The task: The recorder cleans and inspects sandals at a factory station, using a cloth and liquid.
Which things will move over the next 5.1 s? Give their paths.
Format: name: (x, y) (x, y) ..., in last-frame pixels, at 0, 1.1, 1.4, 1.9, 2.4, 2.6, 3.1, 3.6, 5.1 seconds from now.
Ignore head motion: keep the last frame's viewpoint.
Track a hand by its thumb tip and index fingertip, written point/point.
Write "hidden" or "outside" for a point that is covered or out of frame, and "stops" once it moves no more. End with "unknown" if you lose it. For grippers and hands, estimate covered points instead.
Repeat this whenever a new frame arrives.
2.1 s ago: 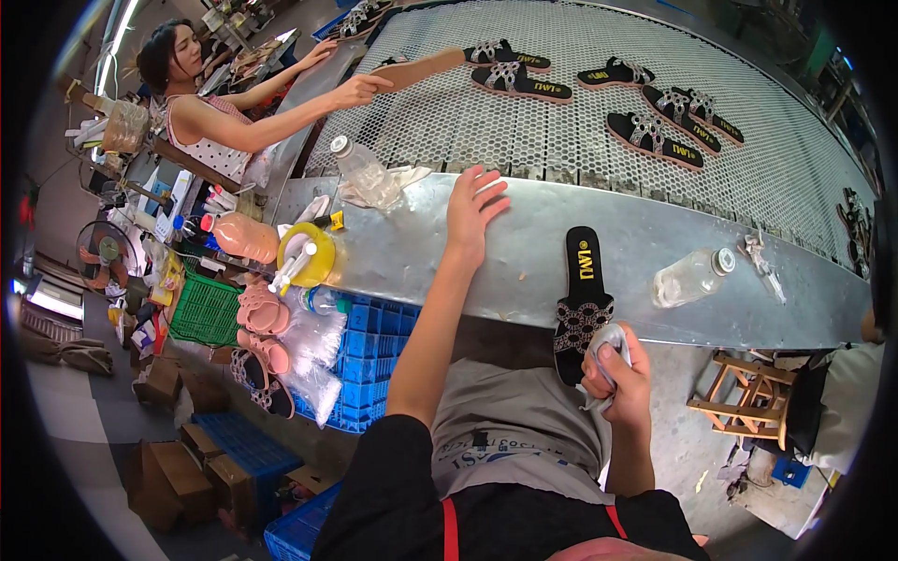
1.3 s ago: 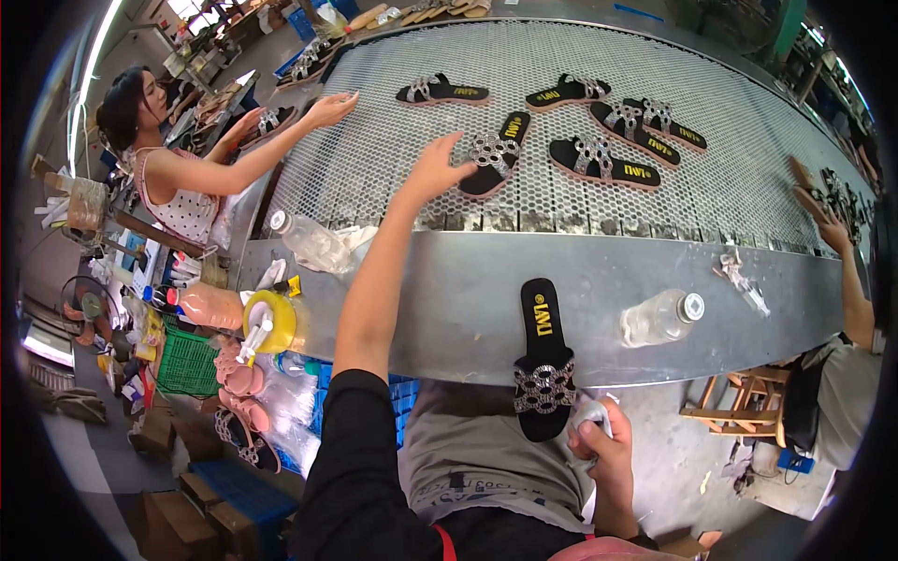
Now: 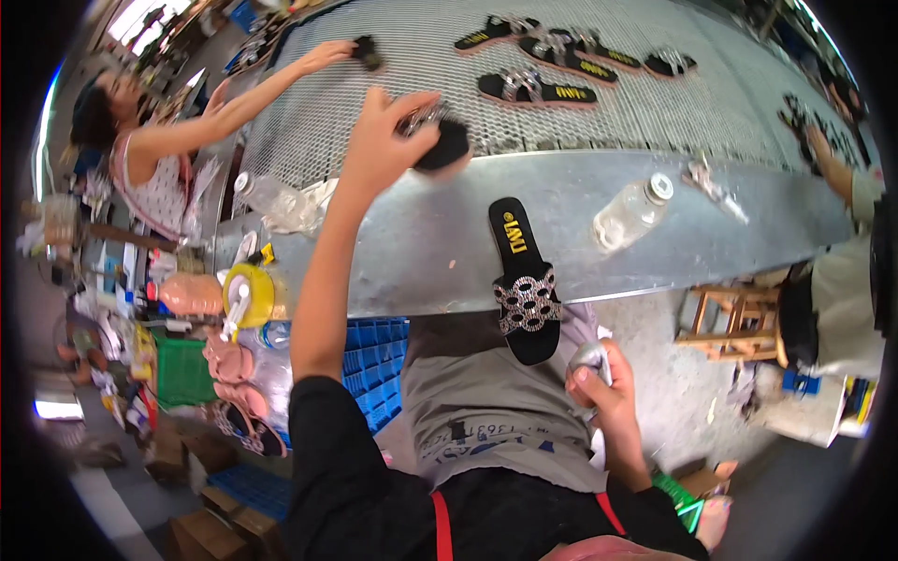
black rhinestone sandal: (523, 280) (523, 280) (523, 280) (523, 280) (523, 280) (523, 280) (523, 280) (521, 269) (553, 273)
black rhinestone sandal: (432, 137) (418, 219) stops
clear plastic bottle with white cap: (630, 215) (651, 371) (616, 393) (616, 395) (615, 396) (665, 355) (615, 160) (603, 183) (603, 183)
grey-white cloth: (589, 362) (690, 352) (658, 365) (660, 368) (659, 366) (675, 366) (647, 362) (569, 271) (608, 305)
left hand: (428, 133)/(433, 101) (655, 405)/(670, 332) (640, 402)/(635, 346) (650, 391)/(635, 345) (657, 386)/(639, 352) (672, 384)/(668, 300) (634, 181)/(605, 108) (549, 328)/(540, 269) (554, 296)/(579, 245)
right hand: (578, 368)/(579, 364) (677, 354)/(680, 333) (651, 371)/(648, 353) (654, 372)/(649, 358) (654, 371)/(651, 354) (663, 365)/(662, 348) (645, 362)/(645, 352) (591, 291)/(573, 259) (611, 334)/(609, 311)

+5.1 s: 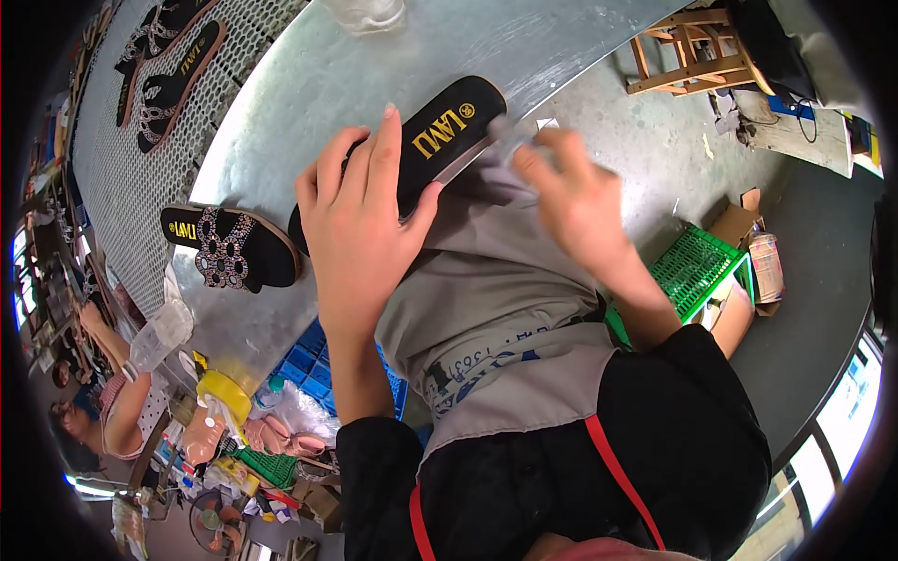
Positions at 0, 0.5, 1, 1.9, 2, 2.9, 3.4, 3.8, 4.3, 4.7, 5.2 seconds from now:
grey-white cloth: (508, 144) (499, 152) (511, 135) (527, 73) (536, 71) (527, 75) (514, 123) (507, 129) (480, 144) (475, 153) (460, 163)
left hand: (425, 187)/(398, 112) (428, 185)/(404, 114) (428, 183)/(404, 114) (436, 180)/(412, 125) (438, 179)/(413, 125) unknown
right hand: (538, 177)/(514, 153) (522, 183)/(500, 159) (536, 173)/(508, 149) (549, 106)/(520, 83) (556, 100)/(523, 74) (572, 107)/(527, 82) (540, 180)/(509, 149) (531, 177)/(504, 143) (518, 180)/(490, 155) (514, 183)/(484, 160) (505, 197)/(467, 166)

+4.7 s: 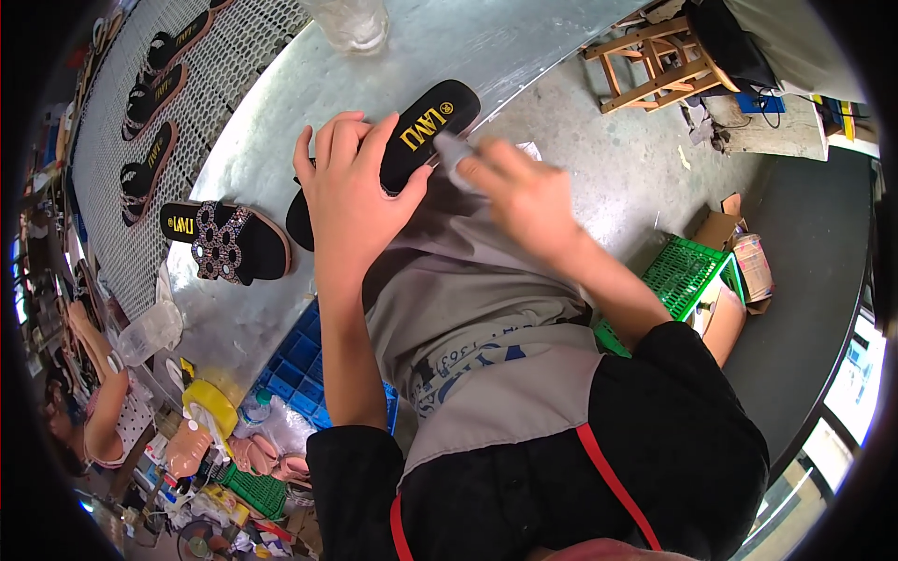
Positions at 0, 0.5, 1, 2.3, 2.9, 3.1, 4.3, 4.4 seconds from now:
black rhinestone sandal: (384, 160) (386, 158) (385, 162) (394, 167) (395, 168) (391, 169) (399, 181) (410, 181)
grey-white cloth: (455, 153) (442, 163) (507, 157) (330, 108) (629, 42) (586, 27) (533, 71) (435, 34)
left hand: (417, 168)/(397, 121) (418, 167)/(396, 118) (411, 179)/(393, 117) (424, 187)/(400, 134) (421, 190)/(401, 113) (418, 189)/(393, 106) (435, 202)/(414, 116) (433, 198)/(410, 113)
right hand: (492, 180)/(463, 157) (484, 194)/(447, 164) (527, 163)/(502, 135) (376, 145)/(327, 107) (591, 44)/(592, 34) (540, 30)/(535, 0) (519, 96)/(507, 86) (426, 56)/(422, 46)

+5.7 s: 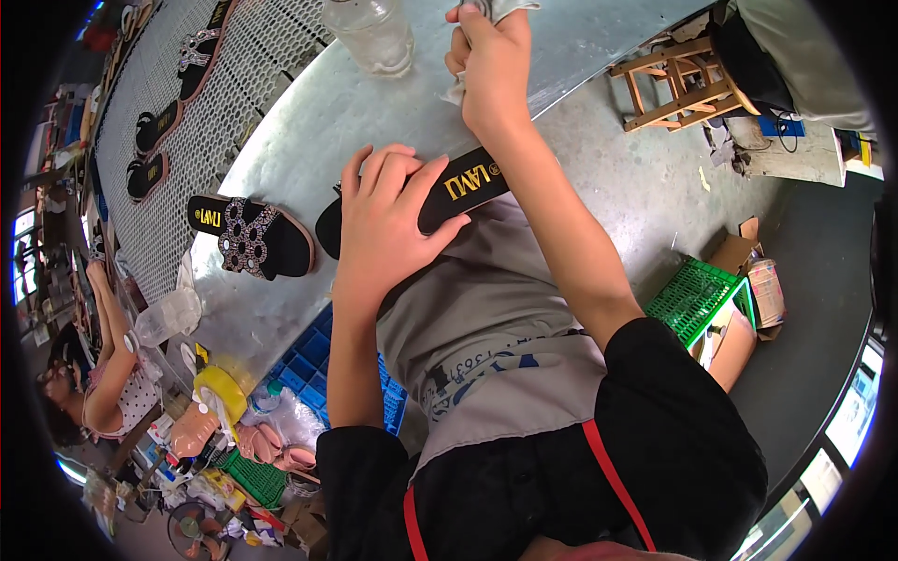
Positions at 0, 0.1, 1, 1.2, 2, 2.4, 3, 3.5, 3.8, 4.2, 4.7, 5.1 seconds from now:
black rhinestone sandal: (424, 196) (425, 195) (421, 189) (419, 187) (423, 185) (415, 188) (353, 158) stops
grey-white cloth: (494, 14) (510, 20) (661, 132) (586, 82) (589, 179) (627, 217) (542, 306) (434, 322) (398, 294) (437, 292) (450, 276) (509, 239)
left hand: (455, 218)/(444, 165) (455, 218)/(442, 167) (452, 214)/(444, 159) (453, 211)/(447, 158) (451, 211)/(443, 159) (442, 218)/(440, 165) (490, 319)/(502, 293) (387, 320)/(378, 314) (333, 282)/(330, 270) (417, 274)/(408, 255) (418, 244)/(397, 233) (442, 199)/(424, 176)
right hand: (475, 10)/(473, 8) (460, 29)/(457, 24) (652, 131)/(648, 128) (568, 83)/(567, 81) (574, 193)/(569, 176) (614, 228)/(603, 229) (535, 320)/(529, 314) (474, 332)/(472, 327) (459, 292)/(449, 291) (421, 265)/(418, 277) (458, 235)/(436, 240) (538, 180)/(522, 197)

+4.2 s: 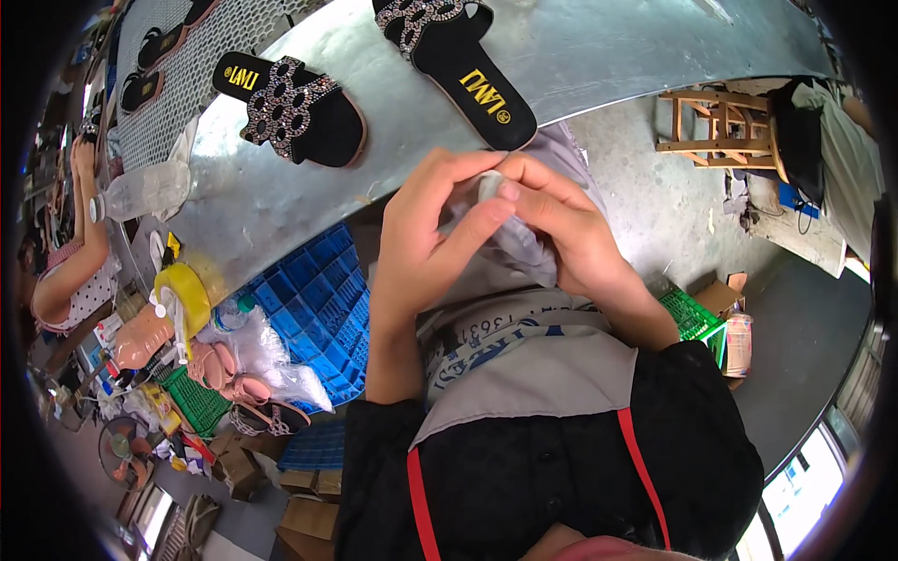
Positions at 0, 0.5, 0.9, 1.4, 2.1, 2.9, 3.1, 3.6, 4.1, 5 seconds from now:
clear plastic bottle with white cap: outside outside outside outside (597, 222) (655, 33) (659, 44) (645, 13) (628, 16) (628, 16)
grey-white cloth: (511, 224) (531, 210) (617, 188) (696, 168) (631, 195) (684, 173) (663, 180) (630, 179) (538, 160) (548, 131)
left hand: (493, 198)/(487, 175) (497, 167)/(481, 147) (551, 126)/(547, 96) (625, 8)/outside (612, 224)/(598, 194) (673, 83)/outside (677, 82)/outside (661, 65)/outside (444, 27)/outside (461, 29)/outside
right hand: (503, 188)/(494, 201) (560, 169)/(531, 166) (663, 143)/(648, 151) (714, 141)/(696, 122) (635, 179)/(620, 158) (701, 148)/(693, 125) (677, 156)/(667, 134) (637, 149)/(626, 129) (546, 182)/(508, 149) (575, 161)/(540, 120)

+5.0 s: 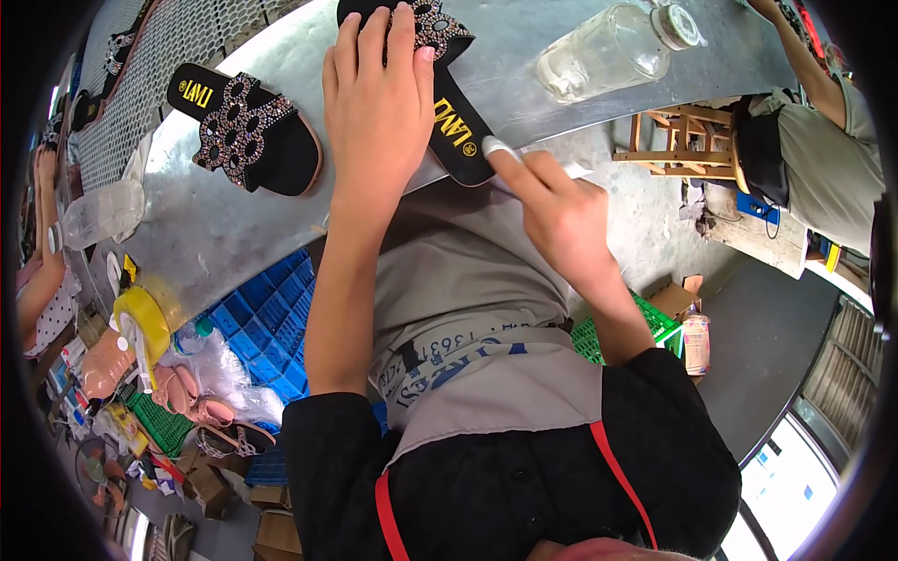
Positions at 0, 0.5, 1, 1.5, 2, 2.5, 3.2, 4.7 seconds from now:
black rhinestone sandal: (432, 91) (436, 88) (435, 83) (426, 79) outside outside outside hidden
black rhinestone sandal: (244, 129) (244, 129) (244, 129) (244, 129) (244, 129) (231, 118) (321, 141) (312, 148)
grey-white cloth: (512, 157) (498, 199) (503, 187) (473, 227) (488, 225) (490, 210) (470, 200) (510, 209)
left hand: (432, 48)/(414, 6) (432, 49)/(413, 10) (435, 51)/(417, 9) (424, 54)/(402, 11) outside (304, 151)/(256, 100) (388, 168)/(319, 115) (419, 210)/(450, 139)
right hand: (538, 187)/(505, 147) (530, 227)/(483, 190) (532, 218)/(488, 183) (495, 251)/(451, 230) (519, 245)/(488, 230) (506, 225)/(486, 211) (484, 216)/(465, 199) (520, 220)/(503, 213)

